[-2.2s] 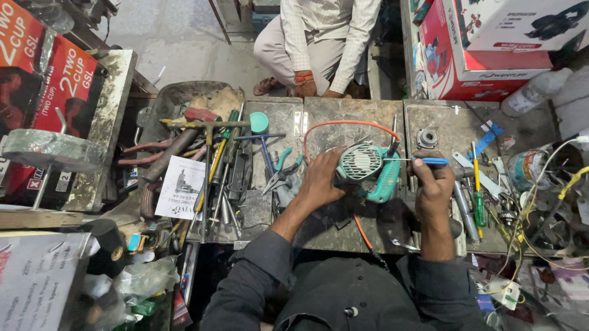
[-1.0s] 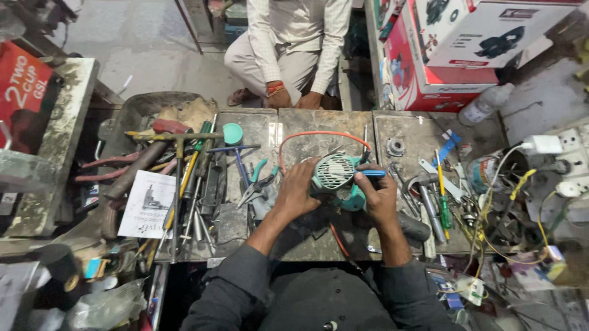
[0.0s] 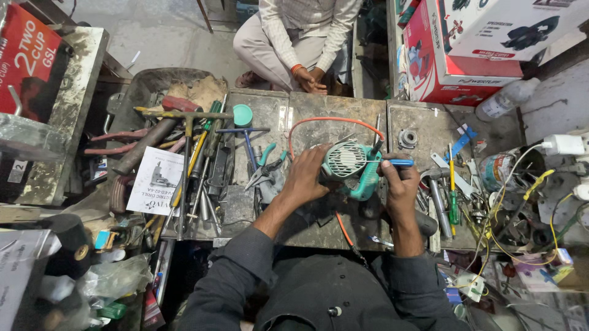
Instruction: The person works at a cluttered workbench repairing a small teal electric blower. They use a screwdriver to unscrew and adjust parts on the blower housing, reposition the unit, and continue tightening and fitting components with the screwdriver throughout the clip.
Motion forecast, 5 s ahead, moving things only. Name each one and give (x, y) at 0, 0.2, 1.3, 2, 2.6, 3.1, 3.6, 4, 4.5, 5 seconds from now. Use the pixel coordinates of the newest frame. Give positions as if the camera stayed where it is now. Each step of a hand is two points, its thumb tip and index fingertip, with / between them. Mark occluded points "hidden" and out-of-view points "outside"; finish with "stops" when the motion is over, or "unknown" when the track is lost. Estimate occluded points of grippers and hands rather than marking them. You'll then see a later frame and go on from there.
blue-handled screwdriver: (389, 162) (389, 163) (389, 165) (389, 164) (391, 167) (388, 167) (380, 168) (411, 158) (369, 168) (377, 174)
right hand: (386, 164)/(384, 159) (385, 164)/(384, 160) (384, 166)/(384, 161) (385, 166)/(384, 162) (386, 170)/(387, 164) (380, 166)/(383, 162) (373, 166)/(378, 164) (404, 156)/(407, 154) (360, 166)/(365, 162) (368, 172)/(375, 166)

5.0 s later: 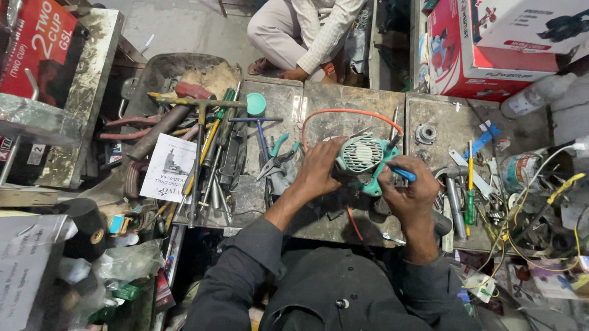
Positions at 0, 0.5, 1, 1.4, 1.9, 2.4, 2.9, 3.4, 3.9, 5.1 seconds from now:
blue-handled screwdriver: (394, 169) (403, 166) (390, 162) (396, 156) (393, 149) (405, 147) (415, 153) (396, 161) (393, 160) (404, 165)
right hand: (385, 168)/(393, 161) (393, 163)/(398, 160) (381, 162)/(384, 157) (389, 159)/(390, 152) (388, 152)/(385, 147) (399, 151)/(396, 149) (409, 155)/(407, 152) (389, 163)/(387, 159) (385, 161)/(386, 158) (396, 161)/(397, 162)

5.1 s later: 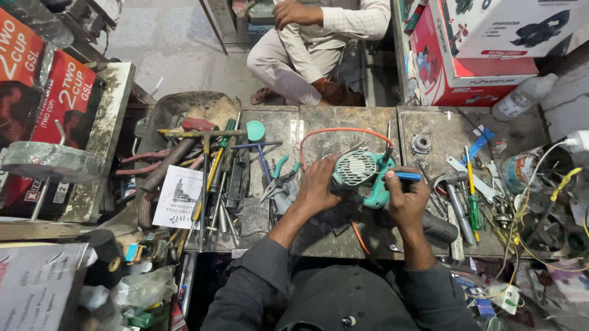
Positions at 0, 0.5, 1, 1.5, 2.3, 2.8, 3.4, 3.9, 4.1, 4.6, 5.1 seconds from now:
blue-handled screwdriver: (398, 175) (400, 173) (402, 171) (393, 158) (388, 155) (387, 157) (380, 153) (374, 157) (373, 157) (401, 154) (394, 169)
right hand: (390, 172)/(390, 173) (393, 172)/(393, 173) (395, 171)/(395, 170) (387, 157)/(385, 157) (378, 156)/(381, 156) (379, 157)/(381, 155) (370, 151)/(375, 154) (368, 156)/(370, 154) (367, 157)/(370, 153) (395, 155)/(394, 153) (389, 168)/(390, 166)

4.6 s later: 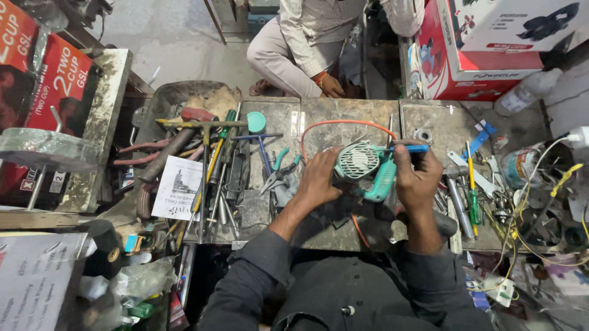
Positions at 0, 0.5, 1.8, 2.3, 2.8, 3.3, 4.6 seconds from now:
blue-handled screwdriver: (405, 148) (398, 163) (394, 165) (396, 171) (388, 166) (391, 164) (396, 167)
right hand: (399, 148)/(397, 146) (392, 161)/(394, 160) (383, 165)/(393, 166) (386, 170)/(393, 165) (380, 169)/(398, 158) (383, 164)/(401, 157) (389, 167)/(406, 163)

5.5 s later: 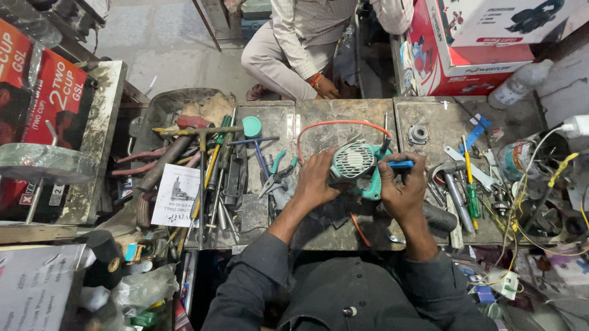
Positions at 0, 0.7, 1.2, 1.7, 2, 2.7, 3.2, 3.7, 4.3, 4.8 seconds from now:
blue-handled screwdriver: (390, 165) (386, 166) (387, 168) (387, 165) (388, 163) (384, 162) (381, 162) (374, 164) (375, 170) (390, 163)
right hand: (381, 163)/(399, 159) (376, 166)/(391, 160) (374, 166)/(388, 161) (374, 164)/(388, 158) (375, 163)/(389, 157) (372, 160)/(383, 156) (370, 161)/(381, 157) (363, 163)/(374, 158) (362, 163)/(375, 163) (379, 158)/(392, 160)

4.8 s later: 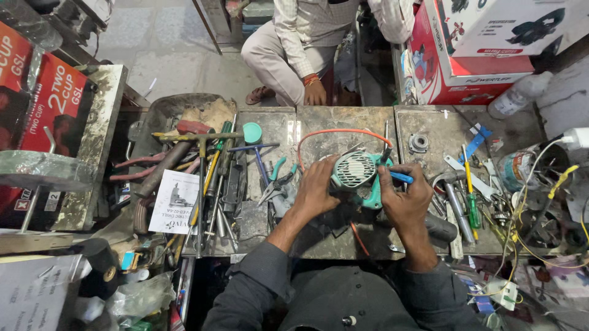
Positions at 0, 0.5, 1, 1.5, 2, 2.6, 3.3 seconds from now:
blue-handled screwdriver: (391, 174) (396, 172) (382, 167) (394, 169) (383, 173) (390, 171) (371, 189)
right hand: (381, 168)/(394, 170) (383, 166)/(397, 168) (370, 163)/(382, 164) (385, 164)/(396, 167) (372, 171)/(381, 168) (380, 168)/(387, 168) (361, 188)/(367, 183)

